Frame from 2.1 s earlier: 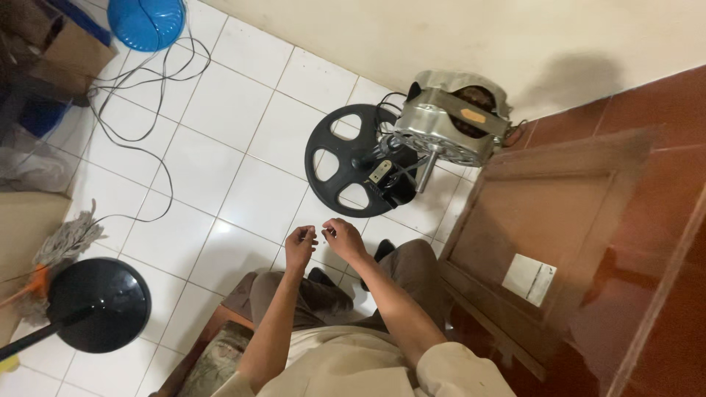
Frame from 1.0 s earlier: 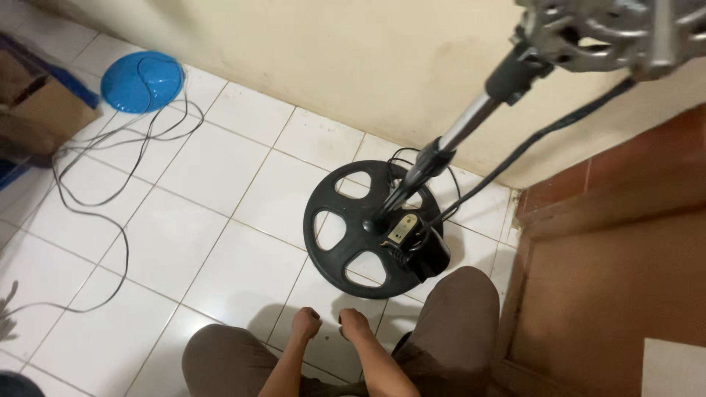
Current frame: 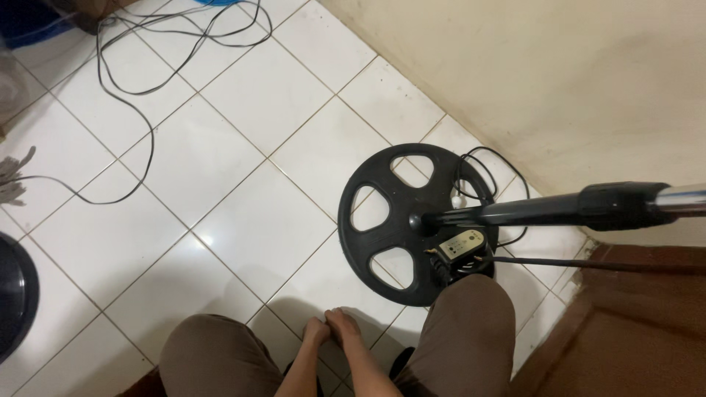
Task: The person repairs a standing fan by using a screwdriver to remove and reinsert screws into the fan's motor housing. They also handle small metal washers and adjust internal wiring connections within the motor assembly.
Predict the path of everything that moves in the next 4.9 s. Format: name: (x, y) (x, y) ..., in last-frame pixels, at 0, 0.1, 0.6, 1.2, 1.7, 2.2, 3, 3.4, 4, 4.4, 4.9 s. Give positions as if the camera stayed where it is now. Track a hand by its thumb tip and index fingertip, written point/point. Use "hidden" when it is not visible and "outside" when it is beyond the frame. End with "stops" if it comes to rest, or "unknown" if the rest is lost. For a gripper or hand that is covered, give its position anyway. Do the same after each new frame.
small dark metal washer: hidden hidden hidden hidden (318, 223) (326, 227) (463, 207) hidden hidden hidden hidden
left hand: (334, 321)/(324, 325) (332, 318)/(325, 321) (323, 307)/(321, 305) (311, 257)/(313, 253) (315, 227)/(319, 221) (321, 222)/(328, 219) (459, 192)/(457, 191) unknown
right hand: (326, 313)/(330, 319) (327, 304)/(330, 314) (329, 305)/(325, 303) (326, 244)/(324, 240) (326, 222)/(323, 217) (334, 228)/(333, 221) (503, 212)/(476, 198) unknown

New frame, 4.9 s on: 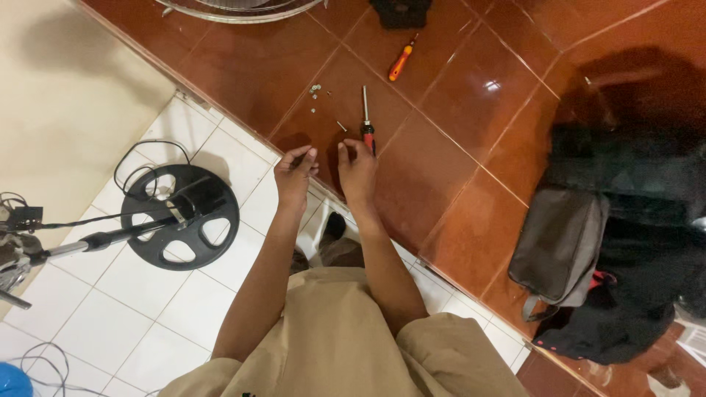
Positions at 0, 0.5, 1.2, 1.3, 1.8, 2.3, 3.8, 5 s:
standing fan with exposed metal motor: (9, 259) (9, 259) (9, 259) (9, 259) (9, 259) (9, 259) (31, 259) (14, 300)
long silver screw: (341, 126) (337, 134) (253, 159) (229, 175) (160, 241) (152, 245) hidden hidden
small dark metal washer: (311, 152) (323, 139) (206, 200) (170, 224) (50, 320) (15, 341) hidden hidden
left hand: (314, 152)/(312, 150) (326, 136)/(323, 136) (206, 203)/(207, 200) (167, 228)/(170, 225) (45, 325)/(52, 316) (8, 348)/(15, 338) outside outside
right hand: (342, 144)/(347, 140) (350, 126)/(353, 125) (223, 185)/(229, 182) (184, 213)/(189, 208) (69, 314)/(74, 308) (46, 310)/(56, 304) outside/(3, 327) outside/(15, 331)

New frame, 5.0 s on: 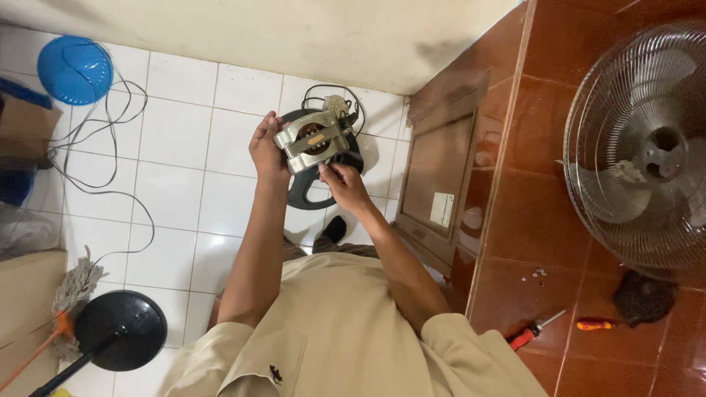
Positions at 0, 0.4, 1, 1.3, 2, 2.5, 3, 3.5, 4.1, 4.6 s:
standing fan with exposed metal motor: (312, 141) (322, 150) (347, 158) (362, 167) (389, 167) (370, 154) (359, 152) (353, 150) (358, 156) (358, 155)
long silver screw: hidden hidden hidden hidden (365, 202) (351, 183) hidden hidden (379, 182) (379, 182)
left hand: (273, 118)/(274, 112) (280, 133)/(283, 128) (304, 149)/(306, 141) (324, 171)/(324, 165) (351, 186)/(353, 181) (342, 174)/(343, 172) (331, 180)/(331, 177) (322, 169)/(322, 169) (330, 176)/(328, 177) (340, 178)/(345, 178)
right hand: (322, 167)/(323, 181) (335, 175)/(338, 186) (366, 172)/(369, 191) (402, 191)/(394, 186) (375, 205)/(373, 201) (354, 190)/(354, 184) (376, 189)/(374, 184) (393, 146)/(390, 137) (389, 185)/(383, 182) (386, 185)/(381, 182)

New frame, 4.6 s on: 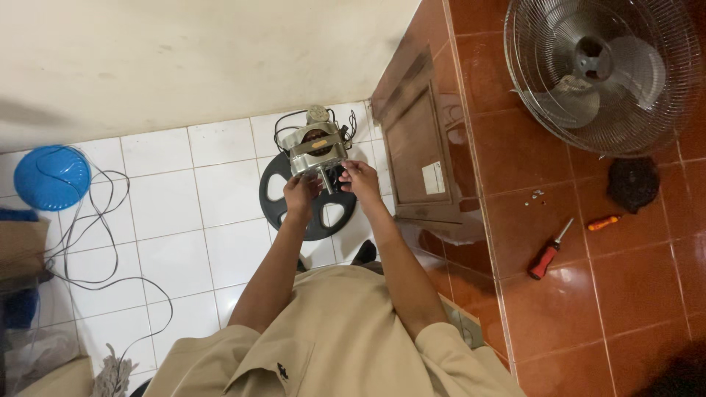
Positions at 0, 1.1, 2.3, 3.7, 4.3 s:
standing fan with exposed metal motor: (316, 148) (334, 141) (310, 130) (255, 135) (255, 135)
long silver screw: (341, 164) hidden hidden (304, 165) (300, 175)
left hand: (307, 175)/(311, 174) (312, 177)/(318, 177) (292, 171)/(300, 167) (297, 175)/(293, 168) (297, 180)/(299, 177)
right hand: (348, 165)/(343, 165) (338, 163)/(328, 173) (300, 151)/(290, 156) (311, 168)/(306, 165) (305, 178)/(301, 174)

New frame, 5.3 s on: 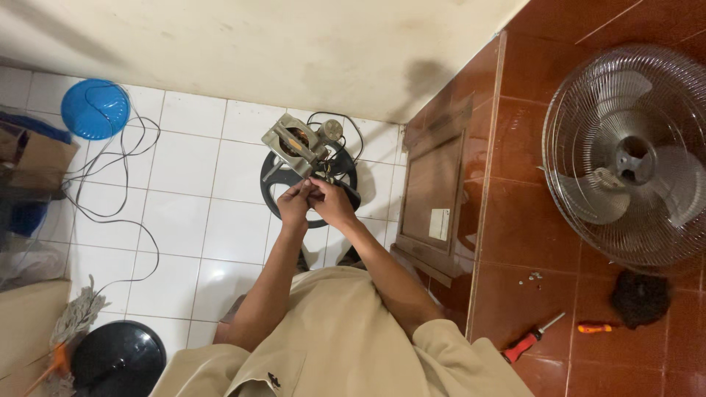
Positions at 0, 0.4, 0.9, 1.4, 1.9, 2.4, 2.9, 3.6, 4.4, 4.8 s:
standing fan with exposed metal motor: (295, 144) (296, 142) (290, 146) (293, 145) (301, 137) (306, 131) (307, 134) (317, 133) (320, 128) (322, 123)
left hand: (307, 182)/(311, 180) (309, 184)/(309, 178) (308, 186)/(307, 183) (300, 183)/(302, 182) (298, 173)/(301, 167) (267, 149)/(286, 157) (292, 151)/(296, 149) (301, 150)/(305, 156) (298, 154)/(309, 148) (301, 152)/(313, 155)
right hand: (309, 197)/(310, 179) (311, 183)/(309, 181) (311, 184)/(308, 185) (315, 176)/(313, 177) (331, 158)/(324, 148) (329, 140)/(325, 133) (332, 138)/(328, 131) (337, 137)/(337, 133) (340, 138)/(338, 135) (338, 150)/(337, 134)

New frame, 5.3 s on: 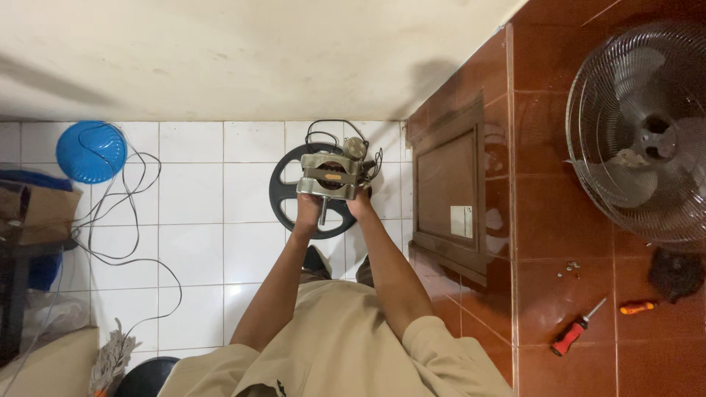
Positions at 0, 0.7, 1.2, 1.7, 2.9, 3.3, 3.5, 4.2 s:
standing fan with exposed metal motor: (330, 176) (364, 233) (365, 246) (343, 234) stops
long silver screw: hidden hidden hidden (356, 215) (329, 227) (344, 225) (347, 226) (354, 222)
small dark metal washer: hidden hidden hidden hidden (321, 225) (336, 229) (340, 229) (328, 219)
left hand: (307, 191)/(325, 183) (324, 205)/(347, 195) (314, 206)/(336, 203) (336, 218)/(335, 218) (317, 227)/(317, 224) (332, 229)/(335, 227) (335, 229)/(334, 226) (328, 220)/(326, 214)
right hand: (338, 178)/(337, 170) (367, 209)/(374, 203) (362, 215)/(365, 208) (353, 222)/(355, 221) (332, 229)/(332, 227) (350, 224)/(348, 219) (354, 223)/(352, 217) (364, 218)/(363, 214)

